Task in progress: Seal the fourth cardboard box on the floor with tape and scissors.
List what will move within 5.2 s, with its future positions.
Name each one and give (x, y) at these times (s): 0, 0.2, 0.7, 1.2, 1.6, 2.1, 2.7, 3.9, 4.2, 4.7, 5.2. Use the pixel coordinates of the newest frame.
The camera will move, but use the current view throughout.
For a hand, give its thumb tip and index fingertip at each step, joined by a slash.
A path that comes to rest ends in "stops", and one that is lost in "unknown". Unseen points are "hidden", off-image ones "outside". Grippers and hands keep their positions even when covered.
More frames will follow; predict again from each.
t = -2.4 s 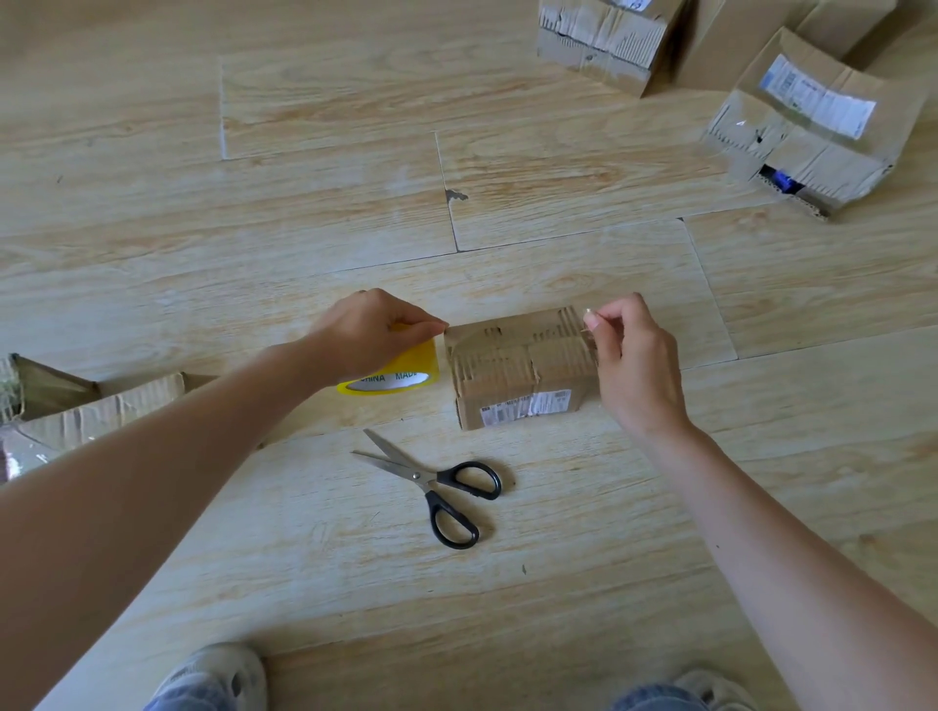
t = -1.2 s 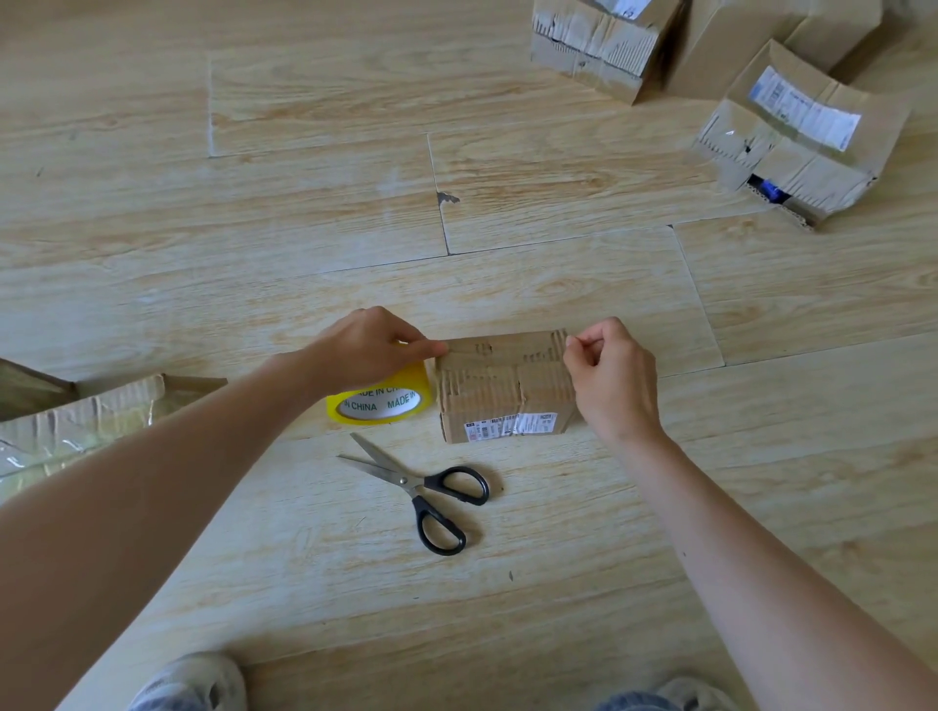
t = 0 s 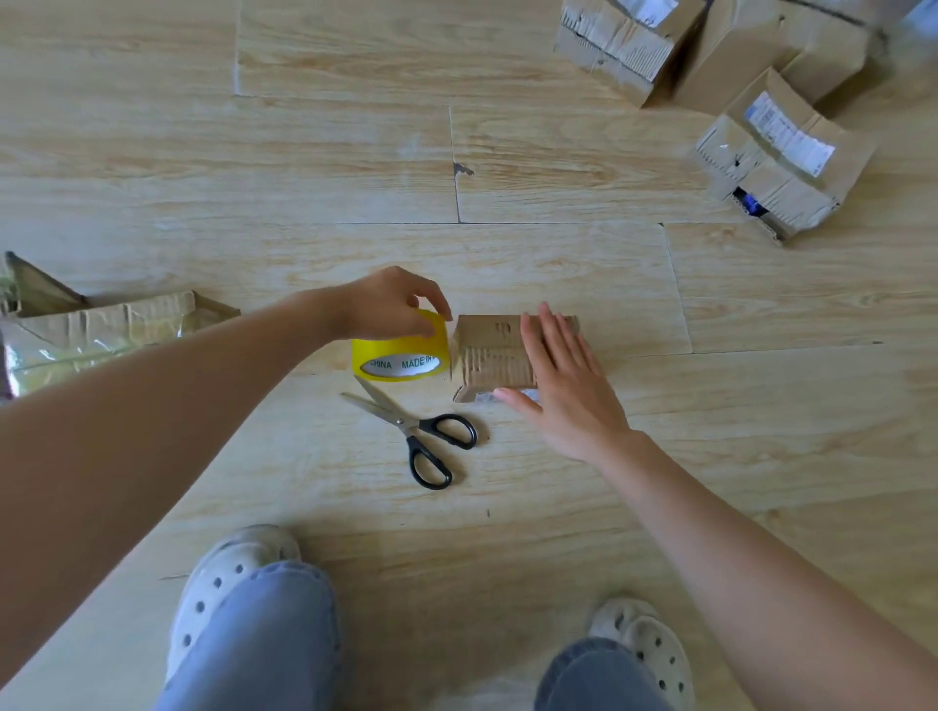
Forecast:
yellow packing tape roll: (400, 349) (393, 357) (387, 363) (383, 369) (376, 369) (374, 384) (350, 365) (365, 353) (364, 355) (366, 348) (365, 367)
black-handled scissors: (412, 427) (412, 427) (412, 427) (415, 437) (448, 488) (442, 419) (451, 418) (430, 431) (426, 428) (430, 443) (403, 434)
left hand: (431, 326)/(454, 320) (435, 335)/(445, 327) (439, 361)/(434, 346) (421, 350)/(436, 343) (412, 349)/(428, 341) (414, 363)/(426, 352) (409, 317)/(387, 329) (449, 339)/(399, 312) (449, 336)/(397, 311) (447, 314)/(396, 309) (382, 327)/(402, 325)
right hand: (498, 386)/(529, 309) (502, 389)/(532, 317) (476, 431)/(483, 386) (434, 465)/(452, 438) (419, 521)/(456, 538) (422, 431)/(440, 470) (435, 436)/(458, 470) (404, 450)/(411, 477) (404, 442)/(430, 466) (425, 460)/(462, 448) (437, 427)/(446, 429)

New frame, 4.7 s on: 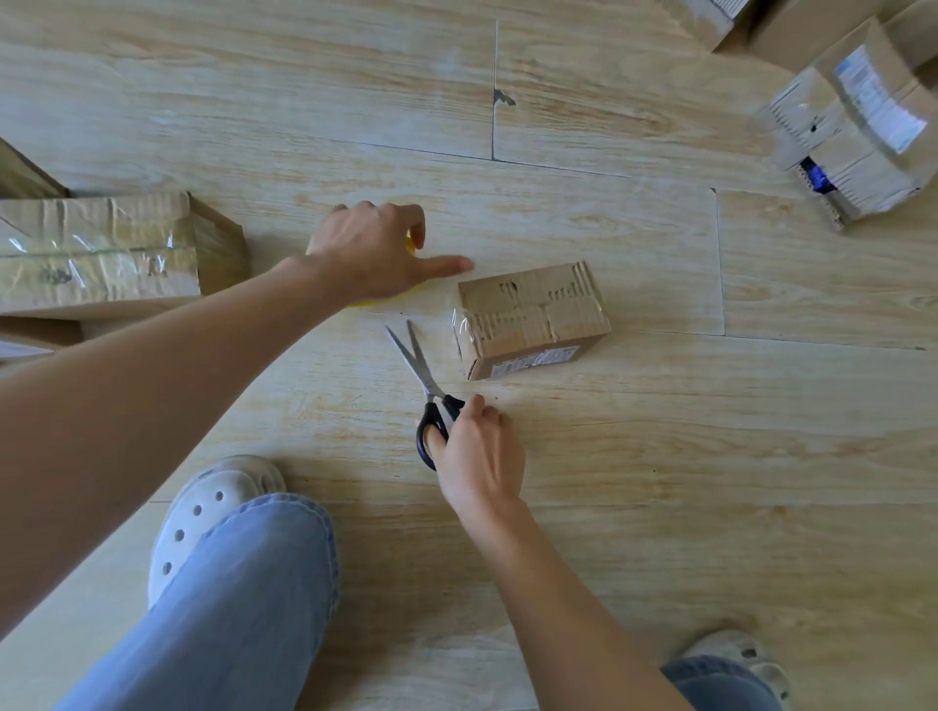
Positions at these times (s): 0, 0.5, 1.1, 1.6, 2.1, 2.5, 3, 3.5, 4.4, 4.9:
small cardboard box with white labels: (531, 320) (531, 320) (541, 295) (528, 286) (528, 286) (528, 286) (528, 286) (523, 295) (509, 292) (509, 292)
yellow packing tape roll: (378, 284) (376, 305) (366, 305) (375, 298) (397, 299) (395, 306) (368, 300) stops
black-handled scissors: (435, 396) (409, 383) (407, 380) (407, 380) (407, 380) (407, 380) (407, 380) (407, 380) (421, 395) (440, 398)
left hand: (473, 256)/(415, 246) (399, 263)/(421, 264) (385, 278)/(415, 270) (400, 276)/(427, 259) (422, 287)/(386, 303) (435, 277)/(374, 297) (435, 273)/(379, 289) (445, 281)/(397, 270) (406, 279)/(433, 277) (408, 283)/(433, 281)
right hand: (428, 413)/(468, 406) (446, 379)/(456, 384) (462, 261)/(490, 232) (415, 260)/(425, 262) (450, 255)/(455, 277) (515, 266)/(509, 287) (549, 270)/(553, 296) (539, 291)/(573, 283) (431, 412)/(454, 394) (404, 397)/(423, 436)

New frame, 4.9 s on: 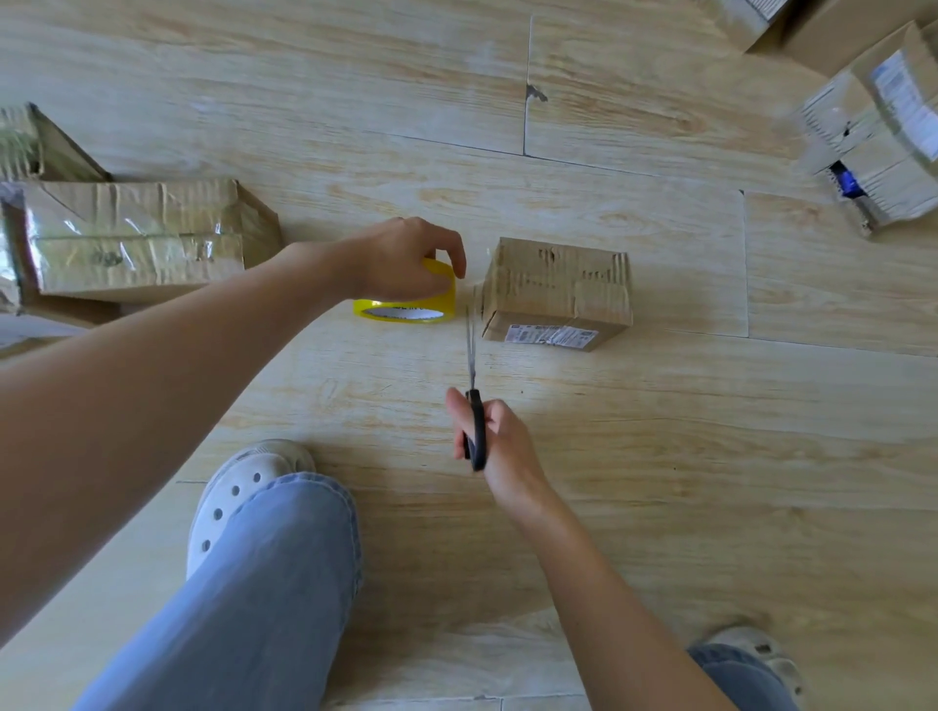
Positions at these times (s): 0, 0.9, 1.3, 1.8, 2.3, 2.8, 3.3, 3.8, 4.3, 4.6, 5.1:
small cardboard box with white labels: (557, 293) (557, 293) (557, 293) (560, 285) (593, 280) (585, 288) (581, 276) (577, 290) (600, 279) (594, 281) (599, 294)
yellow packing tape roll: (406, 296) (409, 289) (406, 288) (406, 317) stops
black-handled scissors: (473, 390) (475, 355) (474, 382) (460, 419) (491, 418) stops
left hand: (443, 275)/(467, 275) (453, 270)/(438, 263) (436, 297)/(483, 214) (470, 253)/(521, 260) (570, 308)/(510, 239) (523, 294)/(486, 222) (556, 228)/(541, 205) (538, 237)/(532, 208) (552, 320)/(567, 252) (542, 326)/(560, 252) (542, 318)/(536, 242)
right hand: (442, 388)/(453, 427) (442, 356)/(471, 393) (435, 404)/(476, 407) (442, 441)/(484, 428) (480, 446)/(515, 429) (524, 422)/(529, 417) (581, 247)/(639, 261) (598, 270)/(615, 270) (562, 311)/(577, 262) (557, 315)/(573, 270) (555, 316)/(614, 274)

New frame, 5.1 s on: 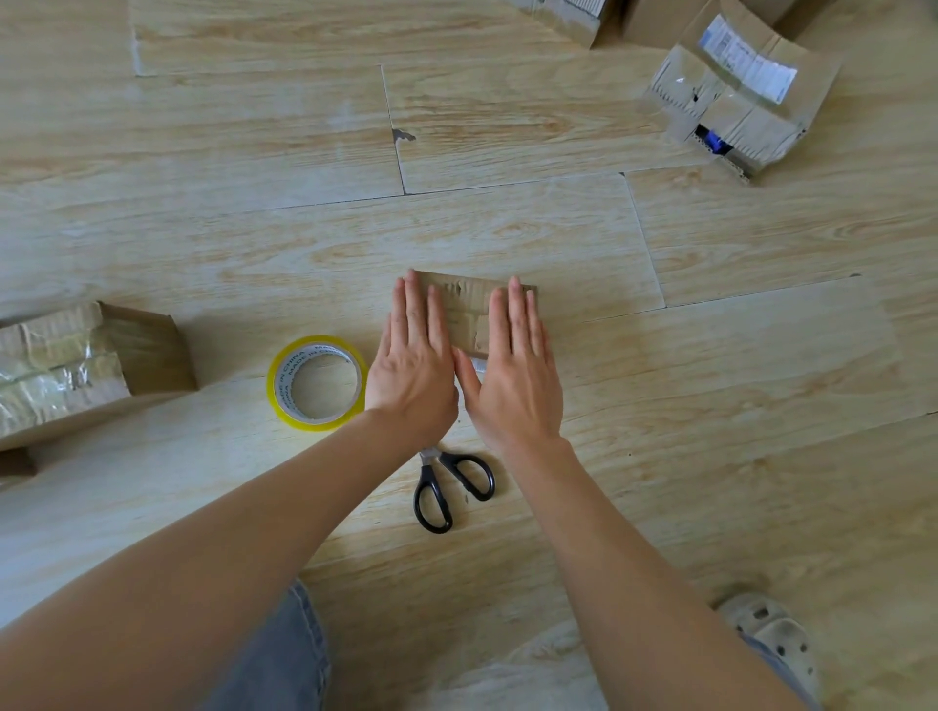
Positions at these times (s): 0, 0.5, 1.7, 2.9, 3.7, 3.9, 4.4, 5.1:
small cardboard box with white labels: (471, 318) (472, 318) (381, 314) stops
yellow packing tape roll: (318, 381) (318, 381) (330, 382) (325, 326) (321, 323) (328, 311) (345, 308) (333, 325)
left hand: (450, 347)/(420, 278) (453, 350)/(413, 268) (335, 375)/(335, 348) (313, 396)/(319, 371) (316, 387)/(319, 359) (327, 380)/(328, 350) (348, 361)/(341, 355) (337, 315)/(343, 324)
right hand: (459, 343)/(506, 287) (455, 345)/(535, 286) (442, 406)/(438, 395) (385, 328)/(369, 330) (371, 263)/(398, 268) (367, 279)/(361, 303) (396, 267)/(386, 271) (404, 273)/(415, 276)

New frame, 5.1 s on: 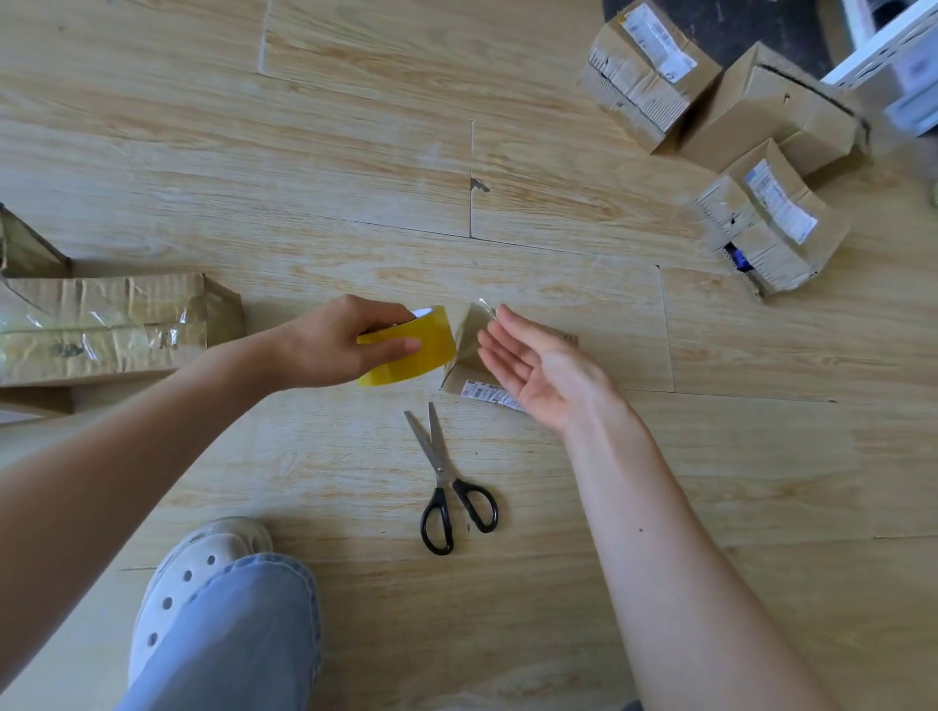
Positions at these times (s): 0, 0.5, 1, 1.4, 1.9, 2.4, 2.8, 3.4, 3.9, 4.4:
small cardboard box with white labels: (491, 367) (491, 367) (491, 367) (491, 367) (491, 367) (505, 362) (510, 360) (494, 353) (461, 338) (511, 362)
yellow packing tape roll: (407, 346) (413, 340) (401, 321) (360, 314) (376, 323) (379, 341) (380, 347) (376, 342) (353, 299) (348, 316)
left hand: (419, 339)/(422, 349) (424, 349)/(430, 334) (442, 295)/(374, 306) (412, 299)/(368, 310) (434, 304)/(404, 301) (429, 317)/(396, 318) (431, 327)/(397, 325) (398, 330)/(374, 334) (396, 276)/(338, 286) (402, 304)/(358, 308)
right hand: (488, 319)/(491, 321) (496, 340)/(504, 339) (524, 310)/(528, 316) (527, 327)/(526, 332) (535, 335)/(534, 347) (528, 343)/(544, 346) (460, 371)/(492, 314) (461, 389)/(469, 296) (457, 379)/(499, 292) (499, 406)/(537, 320)

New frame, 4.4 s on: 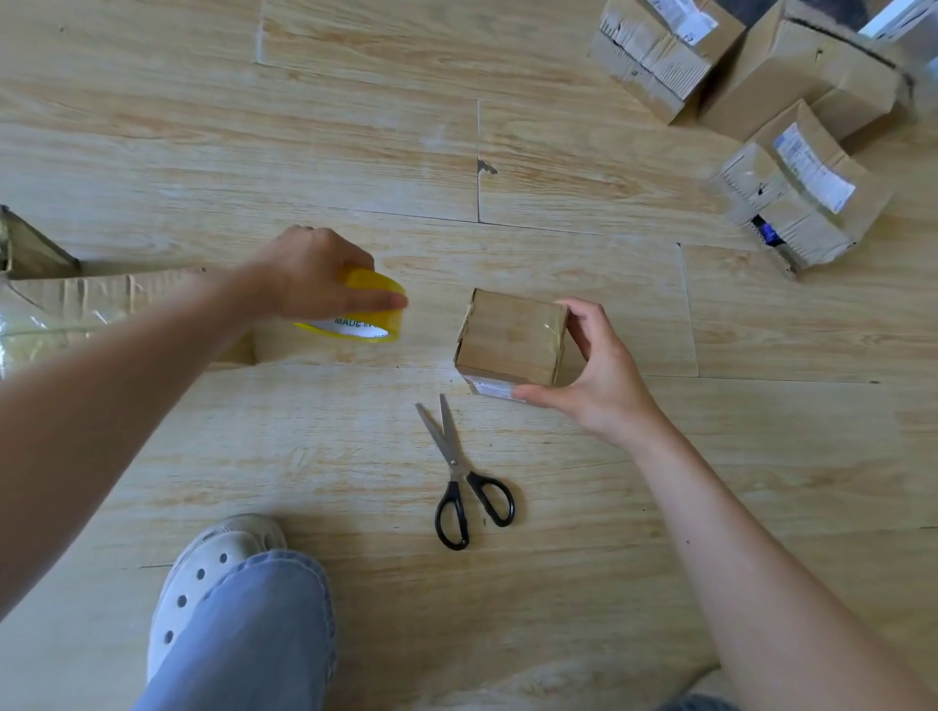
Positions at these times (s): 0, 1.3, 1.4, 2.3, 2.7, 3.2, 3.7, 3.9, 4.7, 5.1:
small cardboard box with white labels: (513, 344) (519, 347) (521, 338) (524, 352) (522, 366) (521, 374) (521, 375) (515, 369) (456, 324) (473, 342)
yellow packing tape roll: (352, 306) (407, 336) (420, 328) (377, 290) (359, 303) (367, 311) (371, 326) (375, 331) (355, 283) (330, 295)
left hand: (406, 291)/(362, 297) (469, 320)/(415, 324) (449, 308)/(417, 322) (426, 284)/(357, 275) (420, 299)/(388, 294) (422, 311)/(404, 301) (434, 319)/(407, 310) (436, 324)/(411, 313) (391, 276)/(330, 274) (375, 284)/(312, 286)
right hand: (511, 396)/(550, 305) (500, 382)/(511, 284) (505, 377)/(525, 283) (532, 398)/(570, 313) (535, 419)/(569, 338) (532, 428)/(568, 350) (533, 435)/(574, 344) (493, 418)/(558, 300) (457, 364)/(486, 266) (483, 390)/(513, 299)

